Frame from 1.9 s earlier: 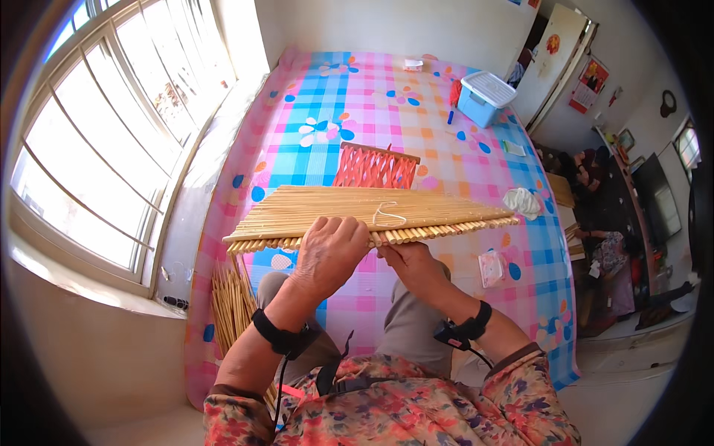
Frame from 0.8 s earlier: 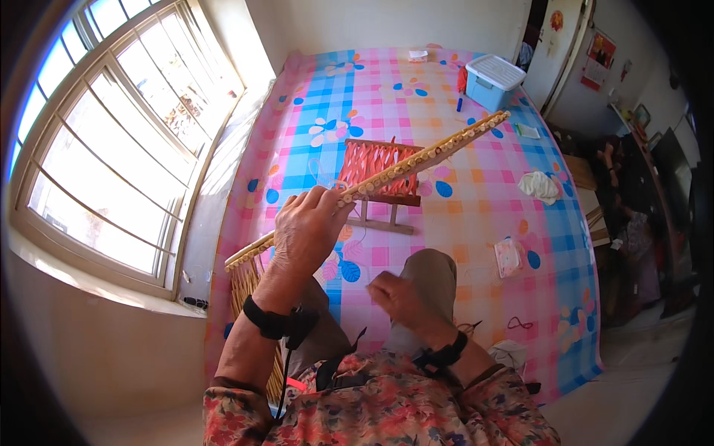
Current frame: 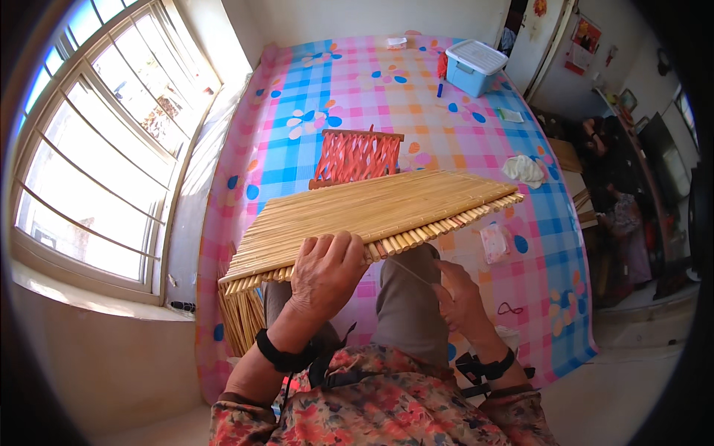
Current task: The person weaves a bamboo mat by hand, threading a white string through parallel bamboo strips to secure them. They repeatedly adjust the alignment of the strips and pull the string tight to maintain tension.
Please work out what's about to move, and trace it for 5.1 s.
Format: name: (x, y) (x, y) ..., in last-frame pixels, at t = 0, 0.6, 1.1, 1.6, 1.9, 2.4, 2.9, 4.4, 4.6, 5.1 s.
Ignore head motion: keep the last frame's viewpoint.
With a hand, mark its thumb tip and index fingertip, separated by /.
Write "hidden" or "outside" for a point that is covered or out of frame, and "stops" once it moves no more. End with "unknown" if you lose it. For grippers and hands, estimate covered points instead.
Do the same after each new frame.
bamboo mat: (363, 214) (366, 205) (368, 206) (368, 206) (367, 224) (370, 242) (376, 241) (372, 222) (368, 228) (364, 218)
white string with needle: (413, 273) (376, 277) (363, 272) (421, 259) (425, 276) (439, 321) (463, 327) (453, 213) (399, 248) (327, 238)
left hand: (360, 261)/(357, 243) (354, 251)/(361, 222) (350, 244)/(359, 217) (345, 245)/(351, 206) (336, 273)/(340, 240) (349, 307)/(355, 280) (354, 308)/(366, 283) (320, 229)/(312, 241) (313, 240)/(303, 253) (304, 246)/(303, 249)
right hand: (433, 287)/(439, 264) (381, 301)/(373, 302) (350, 304)/(348, 311) (454, 265)/(440, 274) (462, 277)/(447, 294) (474, 333)/(472, 336) (516, 344)/(514, 343) (582, 209)/(584, 193) (482, 209)/(481, 182) (342, 255)/(336, 242)

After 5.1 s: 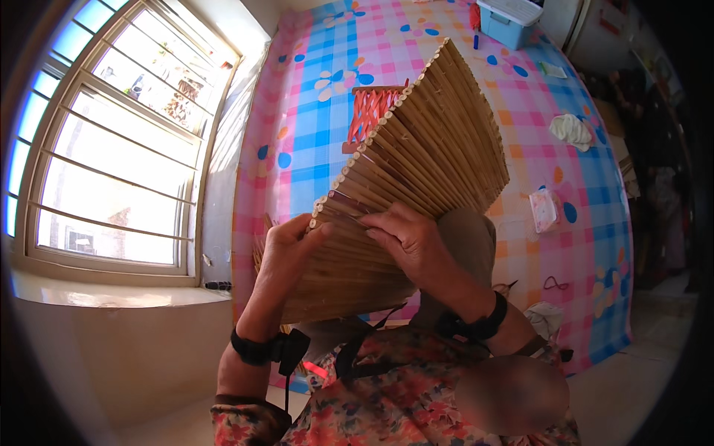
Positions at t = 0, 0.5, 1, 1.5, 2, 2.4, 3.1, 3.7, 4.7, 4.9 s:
bamboo mat: (396, 190) (397, 186) (400, 187) (426, 227) (424, 256) (429, 261) (423, 260) (426, 267) stops
white string with needle: (351, 217) (348, 215) (354, 216) (407, 259) hidden hidden hidden hidden hidden hidden
left hand: (327, 226)/(326, 228) (325, 226)/(328, 223) (338, 225)/(333, 231) (395, 274)/(386, 258) (423, 298)/(419, 276) (430, 322)/(427, 288) (421, 316)/(422, 286) (422, 324)/(424, 297) (419, 334)/(425, 300) (419, 334)/(425, 301)
right hand: (370, 236)/(363, 221) (370, 233)/(360, 219) (375, 233)/(367, 221) (420, 270)/(414, 260) (450, 291)/(441, 279) (468, 302)/(458, 288) (457, 299)/(447, 284) (476, 315)/(472, 310) (481, 312)/(473, 319) (476, 317)/(464, 313)

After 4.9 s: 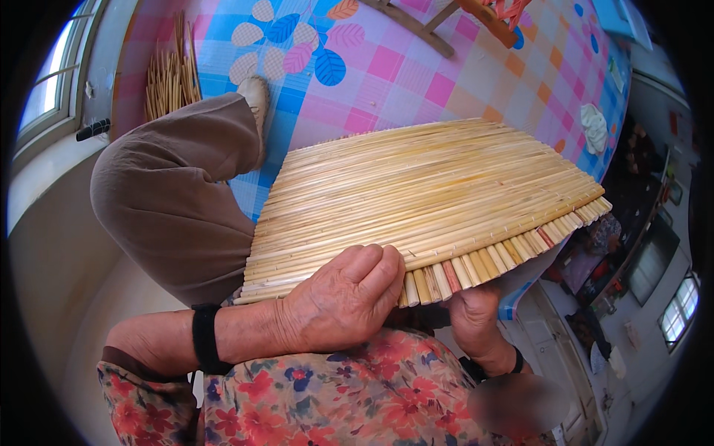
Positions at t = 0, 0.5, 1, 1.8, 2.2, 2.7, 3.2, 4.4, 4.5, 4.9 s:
bamboo mat: (413, 201) (413, 199) (426, 196) (443, 189) (441, 186) (437, 188) (433, 190) (416, 193) stops
left hand: (374, 303)/(401, 262) (375, 301)/(402, 260) (410, 299)/(390, 273) (391, 271)/(379, 256) (403, 274)/(382, 257) unknown
right hand: (445, 293)/(435, 282) (446, 287)/(438, 270) (433, 277)/(435, 246) (432, 269)/(428, 254) (431, 267)/(426, 246) (432, 276)/(429, 254) (433, 271)/(432, 258) (452, 283)/(441, 261) (451, 282)/(441, 262) (449, 269)/(442, 274)

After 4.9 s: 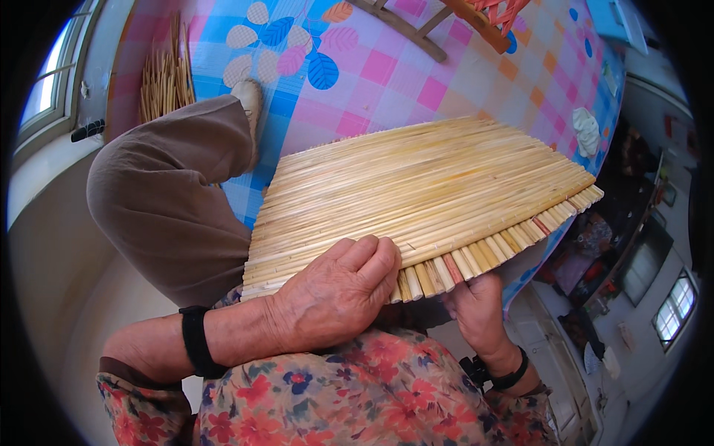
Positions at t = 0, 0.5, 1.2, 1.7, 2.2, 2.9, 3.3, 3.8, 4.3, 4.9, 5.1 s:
bamboo mat: (413, 197) (415, 198) (487, 220) (537, 178) (402, 73) (414, 73) (419, 71) (398, 46) (351, 57) (359, 59) (361, 64)
white string with needle: hidden hidden hidden hidden hidden (401, 215) (403, 221) (407, 232) (414, 251) (444, 132) (447, 134)
left hand: (376, 294)/(388, 260) (373, 283)/(390, 246) (362, 272)/(389, 258) (339, 252)/(405, 232) (304, 214)/(336, 184) (311, 223)/(347, 198) (323, 228)/(354, 205) (327, 220)/(354, 199) (317, 229)/(348, 202) (311, 222)/(337, 199) (313, 222)/(338, 199)
right hand: (443, 274)/(436, 278) (450, 242)/(438, 239) (533, 228)/(510, 211) (511, 282)/(511, 240) (448, 243)/(436, 225) (411, 228)/(414, 214) (373, 205)/(389, 197) (358, 187)/(372, 186) (619, 60)/(576, 80) (377, 177)/(372, 158) (382, 182)/(385, 167)

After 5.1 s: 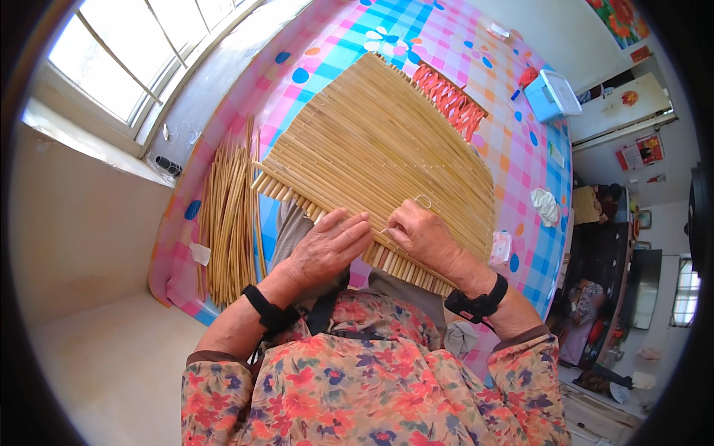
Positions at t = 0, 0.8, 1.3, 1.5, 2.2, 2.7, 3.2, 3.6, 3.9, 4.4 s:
white string with needle: (419, 200) (399, 218) (368, 229) (385, 221) (426, 201) stops
left hand: (352, 252)/(370, 233) (352, 256)/(371, 232) (346, 263)/(370, 244) (345, 266)/(362, 251) (346, 250)/(361, 225) (348, 250)/(359, 220) stops
right hand: (390, 229)/(391, 221) (414, 206)/(406, 217) (364, 197)/(356, 218) (359, 199)/(353, 222) (470, 169)/(461, 168) (393, 238)/(388, 230) stops

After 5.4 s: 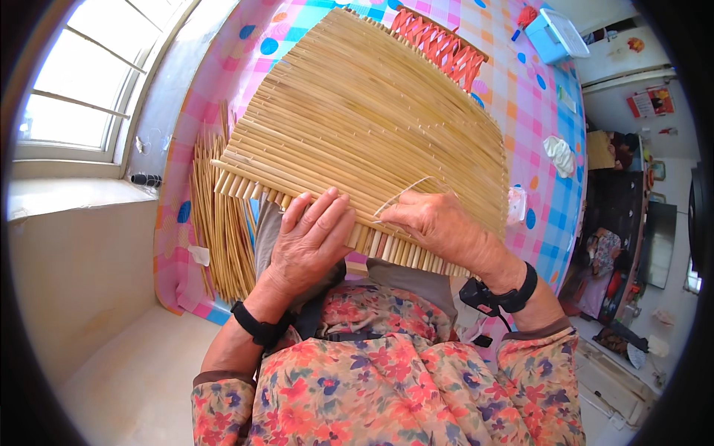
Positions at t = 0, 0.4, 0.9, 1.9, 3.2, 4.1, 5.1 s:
bamboo mat: (368, 136) (367, 136) (365, 132) (359, 141) (344, 147) (349, 148) (344, 133)
white string with needle: (417, 182) (423, 180) (416, 183) (405, 191) (398, 195) (390, 200) (390, 167)
left hand: (344, 246)/(350, 212) (346, 249)/(350, 214) (347, 245)/(351, 215) (360, 239)/(364, 211) (357, 240)/(361, 214) (363, 241)/(365, 209) (362, 235)/(366, 209)
right hand: (399, 224)/(389, 220) (400, 228)/(393, 224) (391, 232)/(389, 228) (420, 219)/(417, 214) (414, 222)/(411, 218) (406, 215)/(399, 211) (400, 216)/(385, 181)

